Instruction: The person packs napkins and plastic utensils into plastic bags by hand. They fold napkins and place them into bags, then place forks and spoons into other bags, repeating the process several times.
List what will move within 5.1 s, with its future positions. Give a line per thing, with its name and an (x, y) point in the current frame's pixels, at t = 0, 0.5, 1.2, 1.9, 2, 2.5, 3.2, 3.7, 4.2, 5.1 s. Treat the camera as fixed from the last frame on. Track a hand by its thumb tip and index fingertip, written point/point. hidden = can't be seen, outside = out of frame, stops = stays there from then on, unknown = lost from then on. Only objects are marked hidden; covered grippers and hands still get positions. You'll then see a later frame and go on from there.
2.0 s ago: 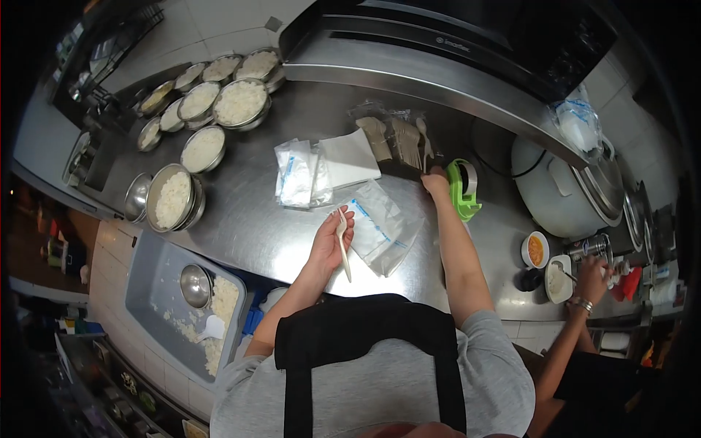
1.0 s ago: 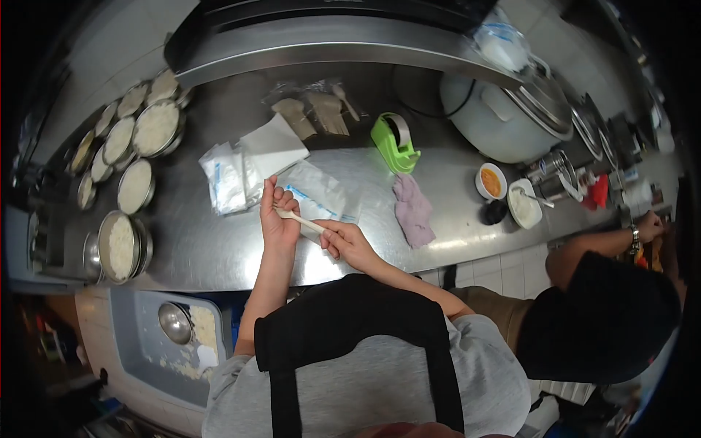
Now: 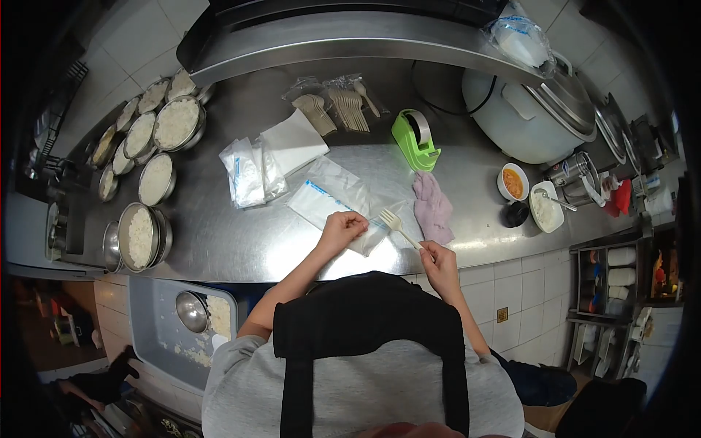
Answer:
cream plastic spoon: (404, 232) (405, 234) (395, 231) (365, 201) (360, 197) (340, 187) (358, 186) (368, 180) (373, 192) hidden
cream plastic fork: (402, 230) (403, 233) (395, 231) (367, 201) (361, 197) (341, 187) (359, 185) (369, 181) (374, 193) hidden
clear plastic bag with napkin inside: (337, 204) (340, 203) (345, 202) (356, 205) (353, 200) (332, 191) (342, 203) (344, 197) (353, 202) (348, 180)
left hand: (368, 222)/(367, 223) (371, 236)/(367, 232) (380, 235)/(376, 233) (372, 182)/(370, 180) (369, 174)/(367, 173) (343, 146)/(341, 145) (361, 149)/(359, 143) (352, 222)/(352, 200) (356, 165)/(360, 152) (357, 151)/(355, 148)
right hand: (422, 246)/(419, 244) (426, 250)/(422, 247) (411, 242)/(407, 243) (388, 210)/(387, 217) (385, 205)/(384, 210) (373, 180)/(376, 178) (386, 181)/(385, 189) (394, 188)/(392, 190) (396, 196)/(392, 197) (379, 179)/(377, 184)

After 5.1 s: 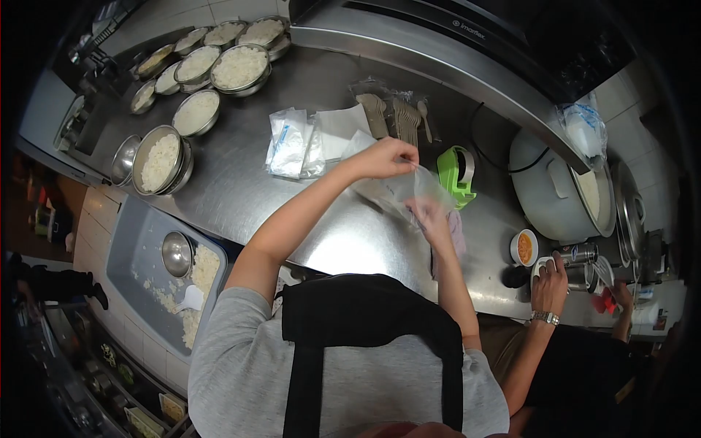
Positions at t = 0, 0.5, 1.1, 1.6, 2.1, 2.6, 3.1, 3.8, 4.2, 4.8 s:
clear plastic bag with napkin inside: (399, 191) (361, 138) (336, 140) (339, 149) (375, 163) (363, 215) (361, 217) (355, 215) (361, 211) (348, 231)
left hand: (412, 167)/(410, 164) (355, 115)/(353, 118) (323, 124)/(322, 127) (316, 128)/(315, 130) (313, 168)/(311, 163) (321, 227)/(320, 227) (316, 215)/(315, 218) (310, 212)/(306, 204) (348, 219)/(357, 199) (332, 232)/(326, 233)
right hand: (417, 200)/(413, 203) (424, 164)/(427, 152) (416, 151)/(416, 139) (425, 148)/(429, 135) (412, 135)/(416, 130) (415, 217)/(416, 218) (408, 210)/(408, 209) (406, 201)/(408, 208) (410, 197)/(411, 203) (404, 192)/(404, 190)

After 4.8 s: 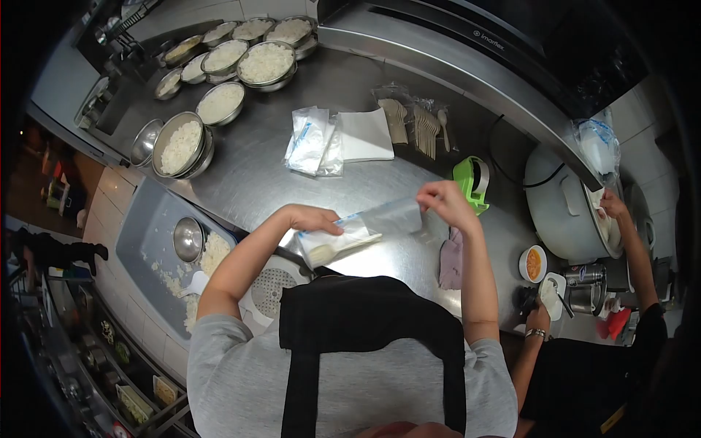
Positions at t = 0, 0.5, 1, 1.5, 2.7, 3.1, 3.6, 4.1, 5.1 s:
clear plastic bag with napkin inside: (359, 230) (355, 224) (378, 186) (385, 208) (355, 207) (345, 208) (348, 211) (351, 212) (359, 230)
left hand: (344, 229)/(338, 231) (339, 231)/(346, 237) (363, 205)/(368, 204) (370, 239)/(373, 231) (354, 207)/(361, 212) (341, 208)/(349, 209) (340, 208)/(348, 215) (343, 210)/(354, 212) (350, 227)/(363, 225)
right hand: (418, 196)/(418, 194) (420, 181)/(418, 195) (391, 176)/(387, 176) (389, 239)/(387, 234) (464, 197)/(468, 193) (481, 195)/(479, 198) (478, 208)/(480, 204) (473, 225)/(471, 224) (363, 226)/(379, 201)

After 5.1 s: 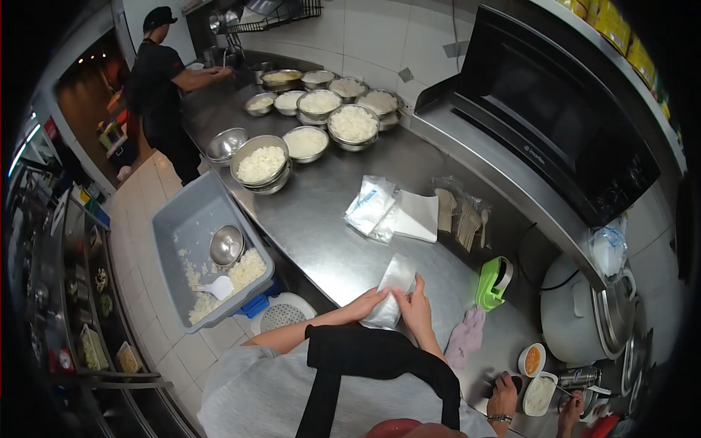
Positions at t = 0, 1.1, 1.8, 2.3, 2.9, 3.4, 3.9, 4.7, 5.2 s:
clear plastic bag with napkin inside: (391, 291) (373, 197) stops
empty clear plastic bag: hidden hidden hidden hidden hidden hidden (607, 259) (611, 267) (616, 288)
left hand: (386, 285)/(396, 289) (377, 214)/(382, 188) (353, 277)/(341, 247) (345, 266)/(338, 239) (531, 289)/(557, 273) (593, 276)/(617, 255) (595, 262)/(607, 244) (600, 260)/(610, 245) (598, 261)/(603, 247)
right hand: (397, 288)/(416, 272) (441, 339)/(442, 338) (487, 259)/(488, 258) (601, 251)/(606, 250) (605, 241)/(609, 252) (614, 258)/(615, 259) (616, 258)/(616, 259) (613, 280)/(612, 276) (614, 331)/(614, 320)

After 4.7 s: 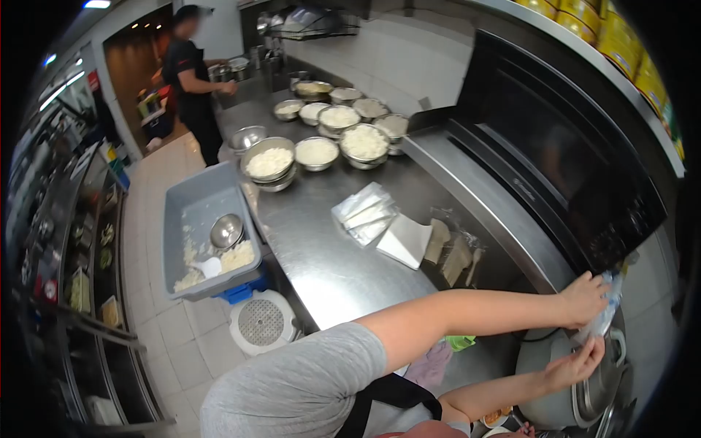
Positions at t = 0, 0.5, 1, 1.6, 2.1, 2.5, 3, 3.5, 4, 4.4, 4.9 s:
empty clear plastic bag: (595, 323) (592, 346) (434, 330) (284, 284) (252, 240) (274, 285) (283, 280) (290, 280) (304, 277) (303, 284) (312, 263)
right hand: (594, 338)/(594, 334) (581, 395)/(584, 383) unknown

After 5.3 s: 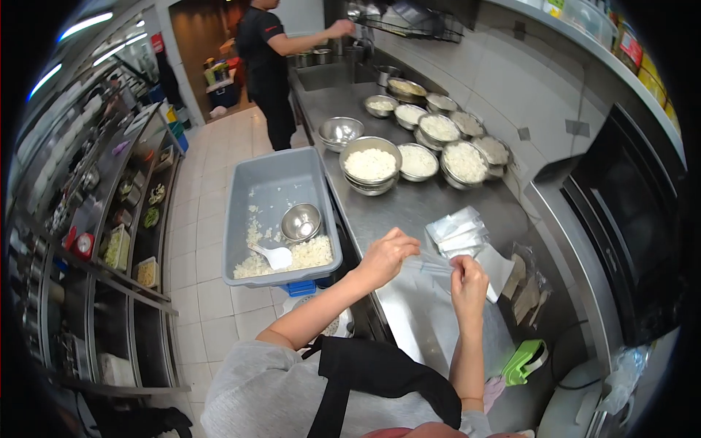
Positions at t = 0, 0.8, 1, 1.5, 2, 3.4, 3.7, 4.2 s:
empty clear plastic bag: (423, 291) (442, 281) (436, 276) stops
white paper napkin: hidden (495, 268) (494, 266) (493, 266) (462, 299) (414, 317) (407, 312) (411, 292)
left hand: (402, 250)/(416, 247) (408, 316)/(430, 313) (410, 324)/(421, 327) (439, 307)/(450, 306) (450, 273)/(464, 292) (400, 300)/(413, 304) (391, 292)/(406, 292) (401, 274)/(413, 275)
right hand: (458, 263)/(456, 259) (475, 309)/(477, 307) (487, 286)/(489, 284) (488, 282)/(488, 283) (445, 326)/(451, 317) (428, 316)/(434, 317) (421, 308)/(427, 309) (428, 292)/(435, 289)

